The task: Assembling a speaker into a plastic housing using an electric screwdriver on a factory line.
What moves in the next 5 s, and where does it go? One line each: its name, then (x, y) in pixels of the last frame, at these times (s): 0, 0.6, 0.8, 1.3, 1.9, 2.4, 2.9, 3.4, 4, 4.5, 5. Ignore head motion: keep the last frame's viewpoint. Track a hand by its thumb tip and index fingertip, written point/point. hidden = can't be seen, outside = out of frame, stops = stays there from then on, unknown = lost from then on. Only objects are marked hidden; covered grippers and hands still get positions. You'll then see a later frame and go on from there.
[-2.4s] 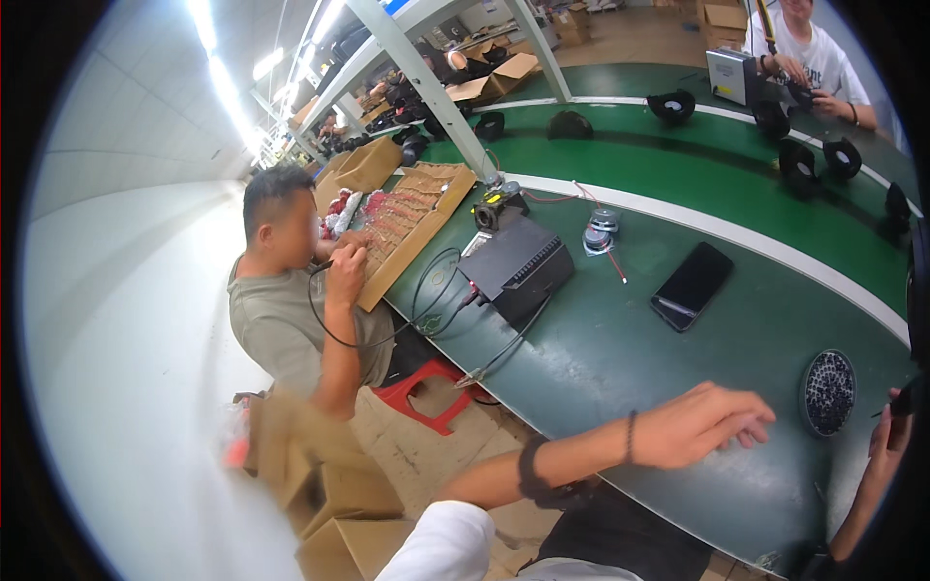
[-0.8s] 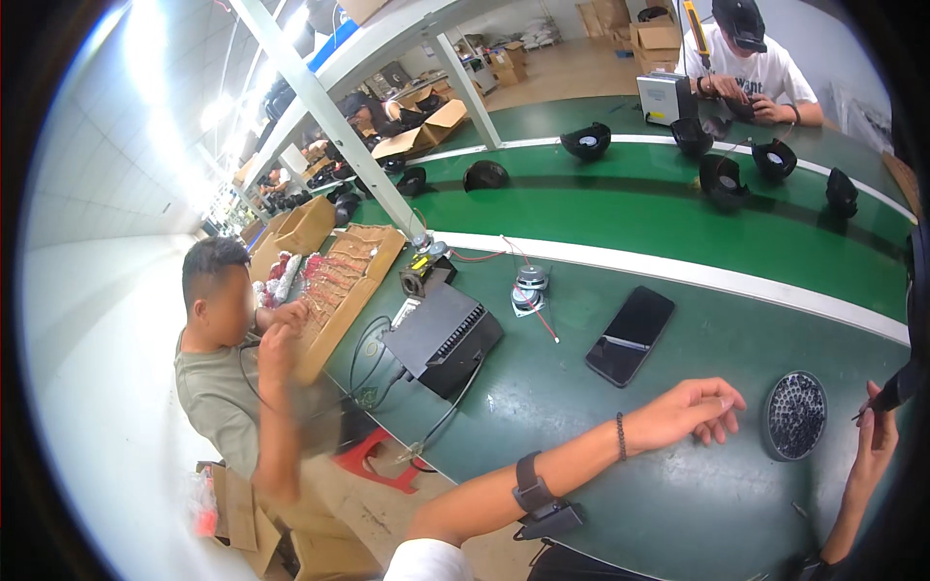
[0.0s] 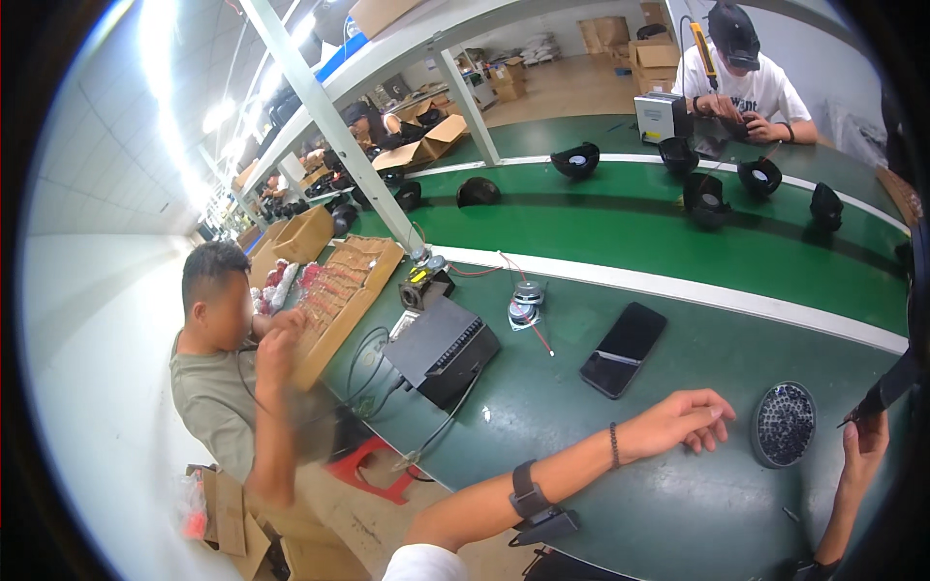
grey electric screwdriver: (895, 382) hidden hidden hidden (888, 394) (887, 401) (891, 410) (892, 412) hidden hidden hidden
left hand: (720, 407)/(730, 418) (704, 411)/(716, 419) (701, 412)/(712, 421) (705, 409)/(717, 417) (720, 408)/(730, 417) (721, 406)/(730, 417) (721, 406)/(731, 418) (723, 406)/(732, 417) (711, 413)/(723, 419) stops
right hand: (851, 426)/(864, 401) (834, 433)/(845, 413) (825, 443)/(838, 423) (822, 447)/(836, 426) (828, 451)/(846, 414) (833, 448)/(843, 418) (834, 452)/(850, 418) (833, 452)/(849, 420) (824, 454)/(850, 425) (839, 434)/(849, 405) (835, 433)/(865, 406)

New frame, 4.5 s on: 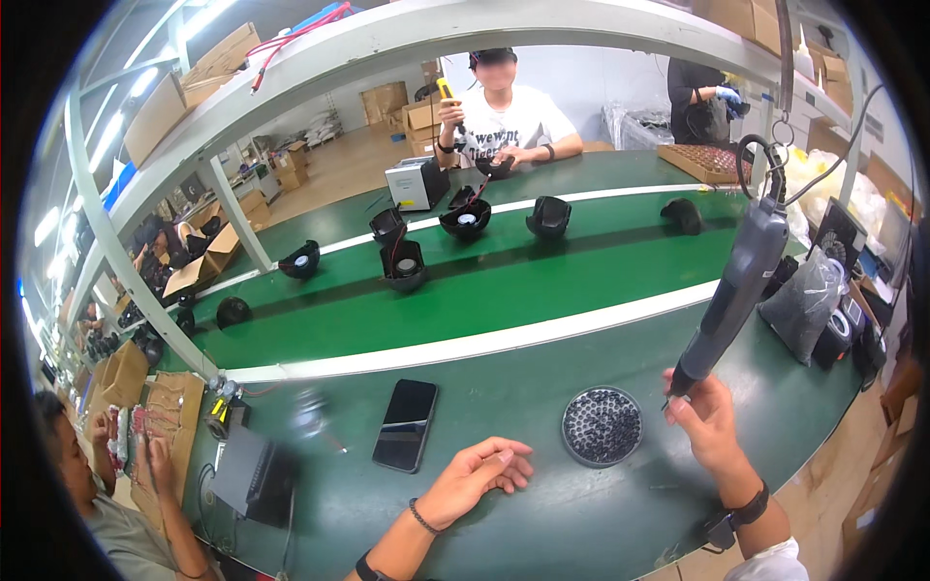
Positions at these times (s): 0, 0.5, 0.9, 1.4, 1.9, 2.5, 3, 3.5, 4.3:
grey electric screwdriver: (738, 290) (761, 299) (740, 290) (747, 289) (695, 355) (743, 310) (737, 305) (726, 295) (714, 323)
left hand: (507, 453)/(528, 453) (505, 455)/(525, 453) (508, 454)/(528, 454) (500, 456)/(519, 455) (515, 446)/(533, 447) (503, 461)/(524, 457) (501, 456)/(521, 456) (501, 460)/(517, 460) (541, 500)/(546, 489)
right hand: (666, 408)/(665, 378) (661, 409)/(686, 370) (669, 404)/(692, 365) (662, 400)/(678, 374) (690, 389)/(691, 353) (658, 426)/(679, 386) (657, 417)/(663, 380) (651, 418)/(654, 379) (698, 246)/(715, 234)

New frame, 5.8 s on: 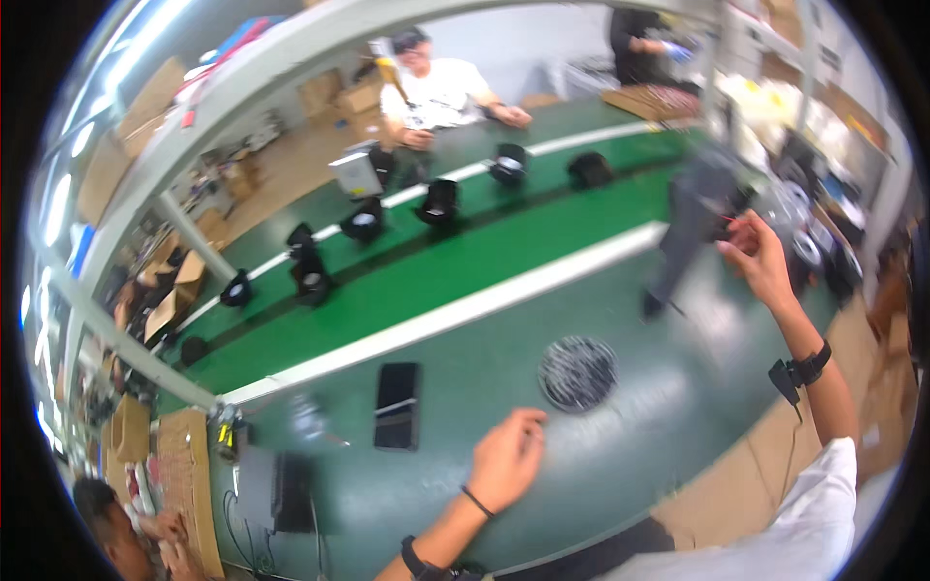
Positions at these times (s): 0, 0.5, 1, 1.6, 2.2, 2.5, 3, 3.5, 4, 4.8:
grey electric screwdriver: (692, 225) (692, 225) (692, 225) (692, 225) (692, 225) (692, 225) (692, 225) (692, 225) (677, 238) (726, 294)
black plastic housing: (735, 209) (659, 477) (556, 500) (548, 490) (550, 488) (556, 488) (558, 491) stops
small silver speaker with red and black wires: hidden (658, 469) (559, 495) stops
left hand: (539, 433)/(541, 420) (640, 540)/(583, 478) (530, 500)/(520, 452) (533, 495)/(532, 450) (534, 496)/(528, 451) (537, 497)/(529, 453) (532, 503)/(528, 451) (534, 530)/(522, 458) (545, 397)/(549, 375) (560, 368)/(561, 359)
right hand: (730, 242)/(741, 229) (657, 523)/(676, 507) (612, 504)/(607, 491) (582, 508)/(579, 474) (601, 502)/(601, 472) (579, 515)/(573, 479) (578, 516)/(577, 480) (633, 453)/(665, 381) (656, 251)/(643, 228) (688, 315)/(691, 289)

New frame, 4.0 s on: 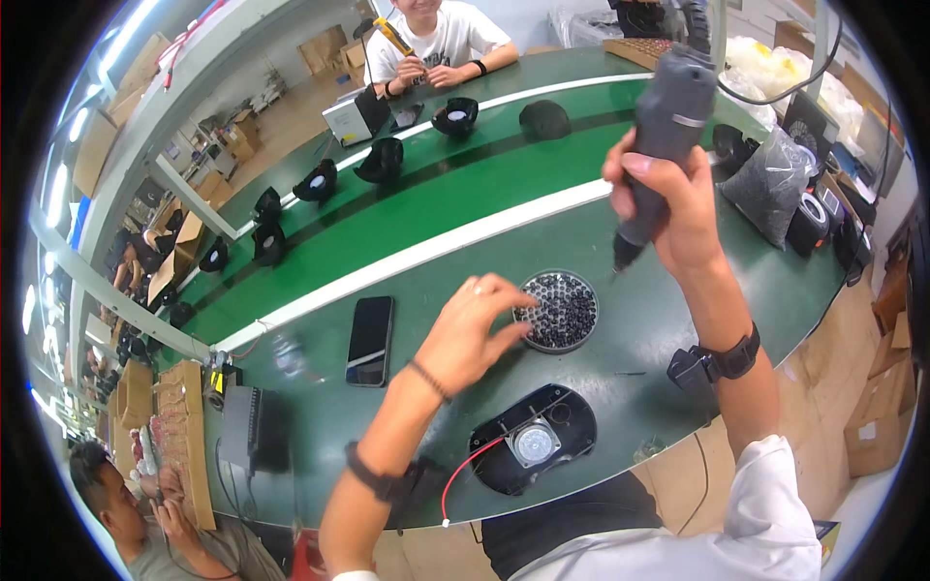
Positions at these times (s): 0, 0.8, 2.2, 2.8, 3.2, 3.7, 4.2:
grey electric screwdriver: (663, 145) (727, 213) (712, 430) (717, 432) (720, 433) (729, 428) (737, 418)
left hand: (527, 330)/(531, 306) (547, 303)/(548, 293) (543, 535)/(539, 524) (567, 521)/(564, 510) (568, 520)/(566, 507) (572, 517)/(570, 505) (578, 512)/(578, 501)
right hand: (640, 161)/(628, 141) (678, 236)/(684, 212) (760, 412)/(756, 404) unknown

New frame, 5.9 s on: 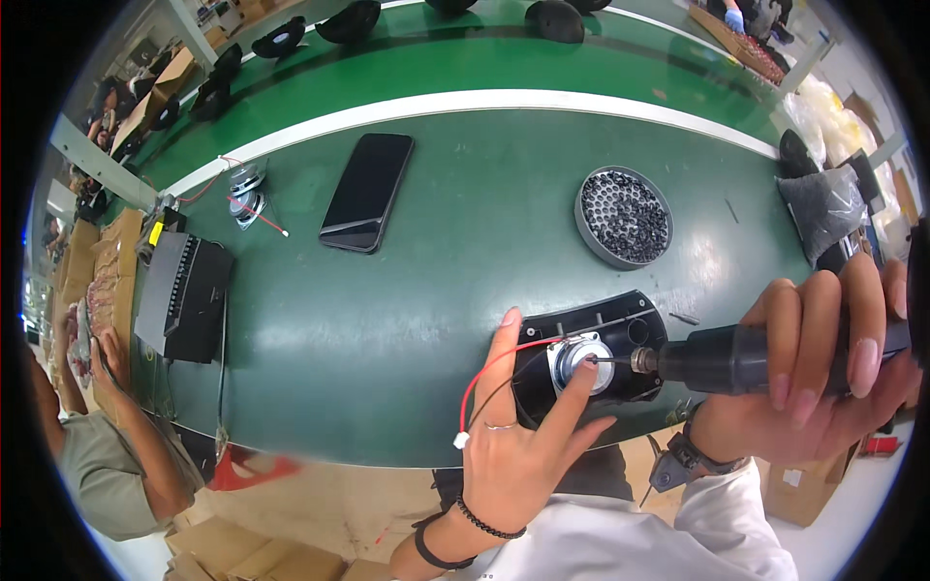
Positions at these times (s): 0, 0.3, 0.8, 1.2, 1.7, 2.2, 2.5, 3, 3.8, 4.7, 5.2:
grey electric screwdriver: (792, 357) (752, 342) (730, 326) (722, 329) (746, 336) (871, 252) (854, 223) (860, 228) (843, 362) (806, 459) (809, 462)
black plastic housing: (589, 359) (595, 352) (584, 346) (586, 346) (599, 348) (631, 348) stops
small silver speaker with red and black wires: (584, 363) (585, 361) (573, 357) (570, 360) (573, 362) (622, 343) stops
left hand: (595, 423)/(588, 369) (595, 413)/(594, 372) (595, 385)/(576, 325) (591, 390)/(598, 348) (596, 393)/(592, 338) (535, 486)/(546, 429) (477, 303)/(460, 272) (601, 223)/(598, 215) (514, 472)/(501, 451) (578, 496)/(566, 480) (580, 492)/(579, 469)

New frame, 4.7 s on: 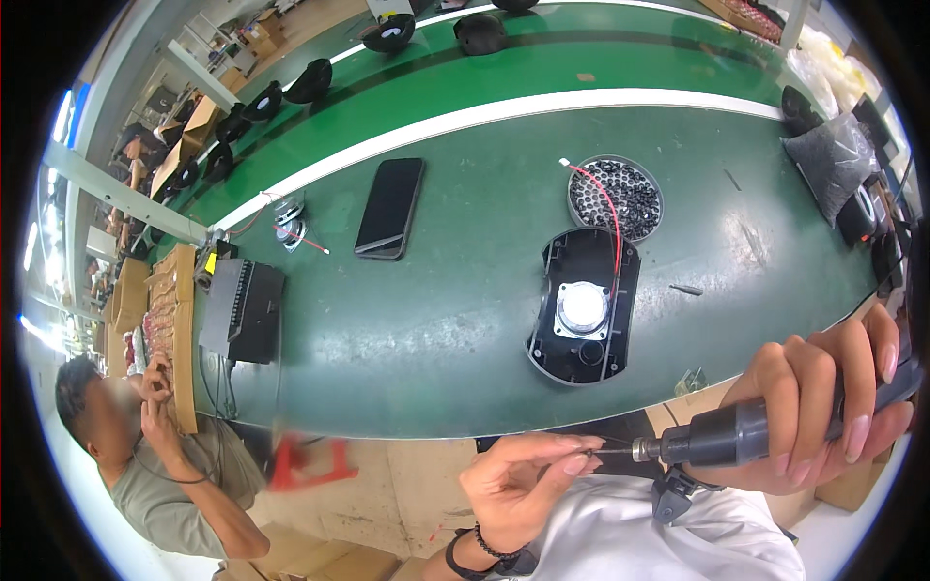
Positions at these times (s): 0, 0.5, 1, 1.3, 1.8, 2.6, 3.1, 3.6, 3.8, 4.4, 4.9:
grey electric screwdriver: (792, 421) (797, 425) (802, 423) (827, 418) (833, 385) (818, 319) (798, 288) (758, 286) (744, 286) (731, 285) (721, 282)
black plastic housing: (583, 306) (583, 306) (583, 306) (583, 306) (588, 315) (592, 302) (602, 293) (600, 286) (599, 284) (598, 287) (600, 292)
left hand: (576, 459)/(562, 441) (578, 454)/(572, 430) (567, 437)/(554, 405) (559, 379)/(554, 334) (602, 400)/(530, 323) (587, 397)/(605, 320) (579, 366)/(613, 308) (573, 346)/(611, 313) stops

